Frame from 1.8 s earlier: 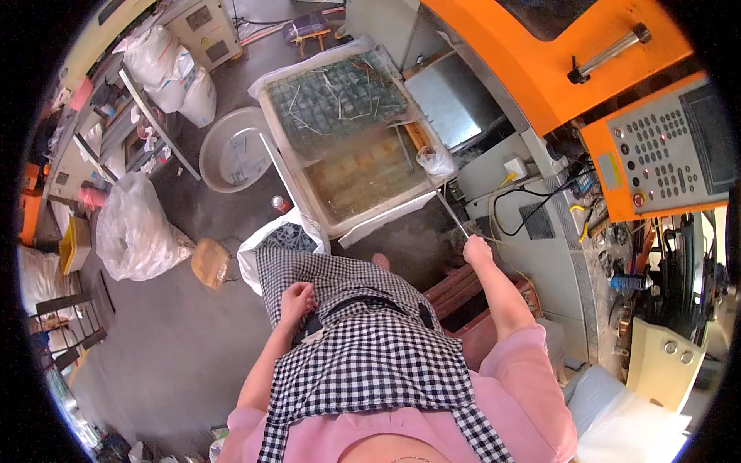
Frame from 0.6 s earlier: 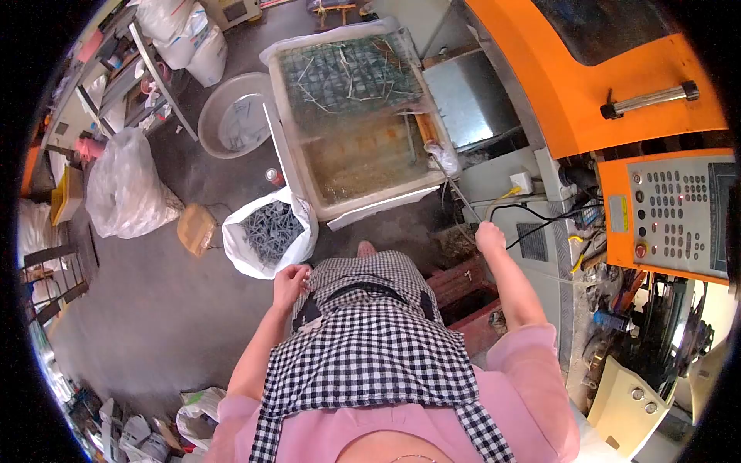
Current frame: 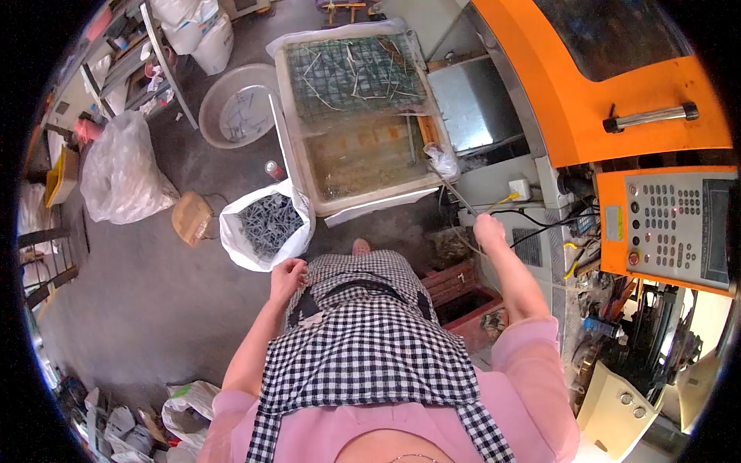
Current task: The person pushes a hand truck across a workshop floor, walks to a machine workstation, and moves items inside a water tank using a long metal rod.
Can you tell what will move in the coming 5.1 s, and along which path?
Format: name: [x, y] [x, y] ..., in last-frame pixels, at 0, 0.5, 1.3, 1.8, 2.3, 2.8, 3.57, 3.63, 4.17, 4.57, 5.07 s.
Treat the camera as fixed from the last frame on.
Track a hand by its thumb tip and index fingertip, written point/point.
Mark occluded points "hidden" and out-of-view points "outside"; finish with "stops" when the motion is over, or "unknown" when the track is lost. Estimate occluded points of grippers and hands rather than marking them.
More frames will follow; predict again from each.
long metal rod: [456, 193] [459, 195] [470, 200] [480, 209] [482, 212] [475, 207] [337, 252] [337, 240] [331, 233] [336, 225] [338, 220]
right hand: [481, 225]/[482, 226] [485, 215]/[486, 215] [500, 235]/[500, 235] [500, 245]/[500, 243] [492, 246]/[492, 246] [460, 259]/[463, 261] [330, 277]/[330, 285] [329, 276]/[326, 284] [327, 274]/[329, 282] [337, 273]/[333, 272] [336, 271]/[332, 267]

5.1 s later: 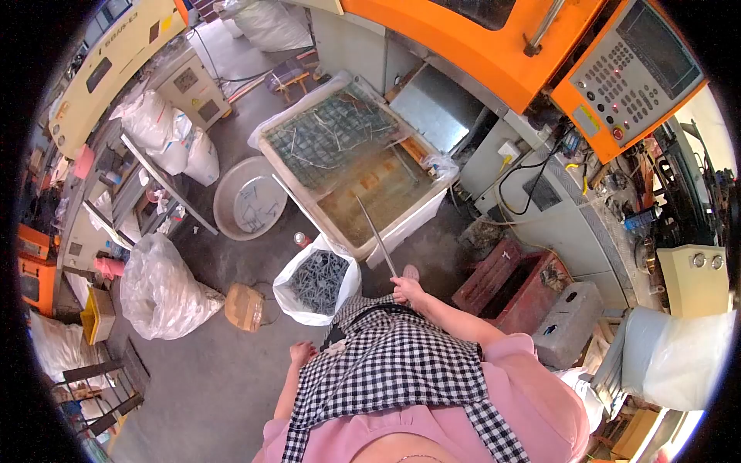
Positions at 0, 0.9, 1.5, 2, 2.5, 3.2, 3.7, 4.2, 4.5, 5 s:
long metal rod: [376, 236] [389, 239] [393, 240] [391, 235] [390, 235] [390, 236] [393, 236] [409, 229] [407, 217] [406, 205]
left hand: [311, 342]/[312, 344] [324, 313]/[323, 315] [327, 302]/[325, 303] [320, 341]/[317, 337] [317, 341]/[316, 344] [315, 339]/[315, 339] [315, 338]/[315, 340] [314, 340]/[315, 341] [314, 343]/[315, 343] [316, 337]/[318, 338]
right hand: [393, 277]/[389, 278] [397, 274]/[395, 281] [398, 273]/[395, 279] [404, 275]/[400, 281] [403, 274]/[399, 279] [404, 274]/[400, 279] [405, 274]/[401, 278] [419, 265]/[416, 267] [433, 266]/[433, 267] [440, 242]/[442, 240]

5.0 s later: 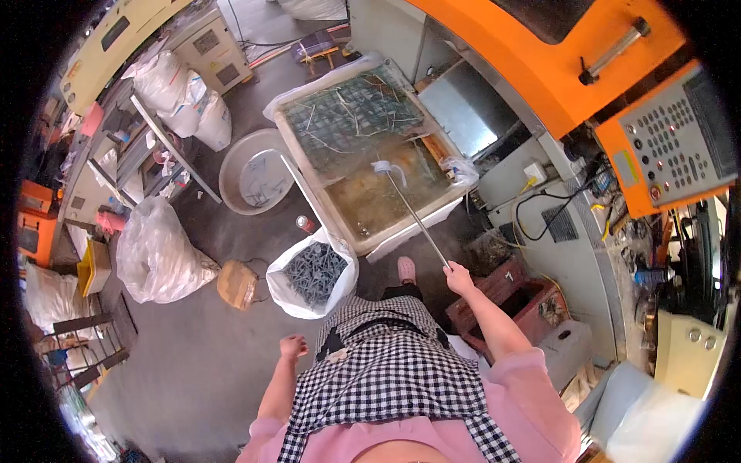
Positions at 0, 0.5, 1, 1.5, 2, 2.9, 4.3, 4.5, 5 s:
long metal rod: [417, 218] [423, 186] [428, 174] [446, 175] [440, 159] [446, 182] [466, 179] [468, 174] [445, 170]
gray molded plastic part with curved stem: [386, 168] [398, 141] [402, 131] [410, 115] [410, 120] [419, 134] [422, 127] [423, 124] [410, 129]
left hand: [302, 336]/[304, 337] [341, 310]/[343, 314] [348, 293]/[349, 299] [347, 281]/[347, 286] [348, 283]/[348, 288] [354, 287]/[353, 292] [356, 283]/[356, 288] [359, 286]/[357, 290] [358, 273]/[358, 277]
right hand: [445, 265]/[448, 261] [450, 223]/[451, 220] [458, 203]/[458, 199] [495, 214]/[493, 208] [488, 197]/[487, 191] [480, 209]/[479, 202] [511, 207]/[508, 202] [516, 207]/[513, 201] [480, 200]/[479, 195]

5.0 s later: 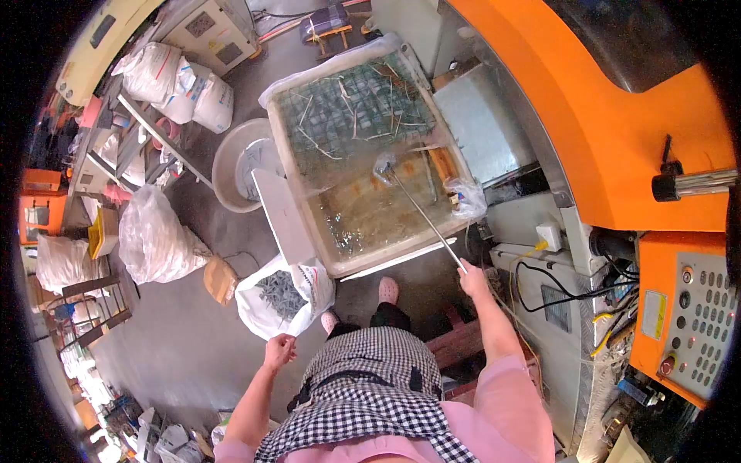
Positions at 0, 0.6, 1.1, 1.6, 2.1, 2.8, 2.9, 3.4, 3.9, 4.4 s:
long metal rod: [428, 221] [422, 203] [418, 184] [420, 192] [414, 224] [403, 239] [409, 241] [429, 225] [429, 207] [431, 192]
left hand: [293, 339]/[295, 341] [298, 328]/[299, 331] [303, 323]/[305, 325] [302, 321]/[304, 322] [285, 337]/[288, 337] [281, 357]/[283, 358] [282, 360]/[283, 361] [290, 360]/[291, 362] [289, 356]/[290, 358] [295, 351]/[297, 354]
right hand: [461, 269]/[463, 260] [434, 246]/[438, 240] [426, 226]/[432, 217] [425, 240]/[432, 233] [432, 297]/[438, 287] [434, 320]/[438, 308] [437, 318]/[441, 308] [446, 286]/[450, 281] [440, 260]/[444, 256] [437, 237]/[441, 232]

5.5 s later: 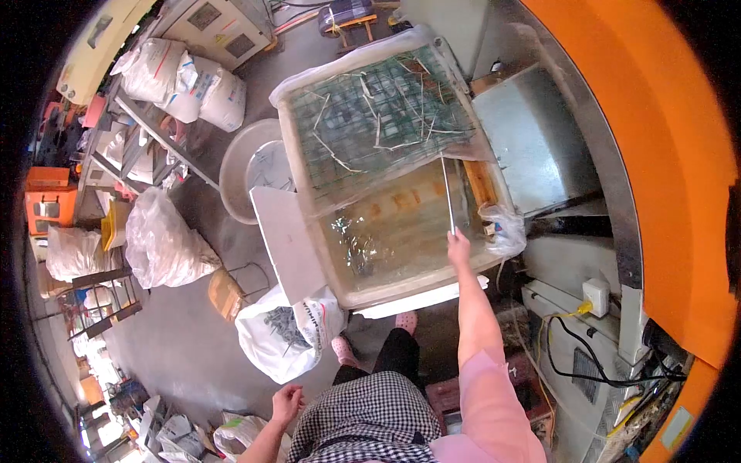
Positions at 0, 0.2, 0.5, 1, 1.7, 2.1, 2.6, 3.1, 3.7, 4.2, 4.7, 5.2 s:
long metal rod: [448, 194] [448, 191] [449, 208] [436, 202] [456, 222] [448, 208] [453, 226] [442, 241] [406, 301] [370, 357] [354, 384] [350, 394]
left hand: [300, 392]/[301, 389] [302, 393]/[303, 390] [302, 396]/[303, 393] [304, 402]/[305, 400] [309, 403]/[311, 402] [310, 402]/[311, 400] [304, 401]/[306, 401] [297, 408]/[299, 407] [282, 410]/[285, 408] [256, 422]/[260, 422] [260, 431]/[260, 431] [269, 422]/[270, 422]
right hand: [447, 232]/[452, 228] [447, 225]/[451, 223] [450, 252]/[455, 246] [439, 240]/[441, 237] [455, 278]/[460, 271] [452, 255]/[457, 247] [455, 280]/[461, 272] [455, 305]/[460, 296] [413, 350]/[411, 353] [379, 381]/[377, 388] [363, 398]/[362, 405] [361, 410]/[359, 417]

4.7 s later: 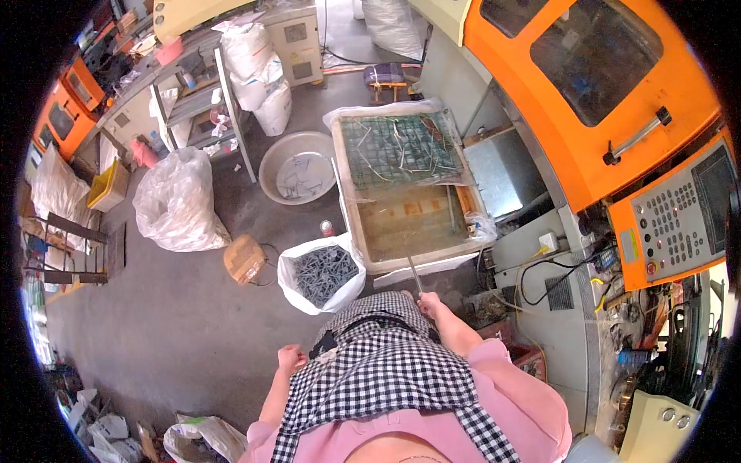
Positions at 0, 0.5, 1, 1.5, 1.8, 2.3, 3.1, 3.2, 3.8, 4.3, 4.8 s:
long metal rod: [415, 275] [417, 275] [443, 218] [456, 204] [458, 200] [460, 198] [464, 203] [462, 203] [465, 214] [449, 209] [451, 208]
left hand: [302, 350]/[300, 351] [298, 357]/[298, 359] [318, 337]/[318, 339] [377, 297]/[376, 301] [386, 293]/[385, 297] [396, 290]/[394, 294] [392, 287]/[390, 292] stops
right hand: [418, 291]/[418, 297] [421, 295]/[421, 298] [454, 257]/[455, 260] [469, 234]/[470, 232] [472, 227]/[474, 224] [482, 220]/[481, 217] [490, 232]/[489, 230] [486, 231]/[485, 228] [495, 247]/[495, 244] [468, 239]/[467, 236] [463, 240]/[464, 239]

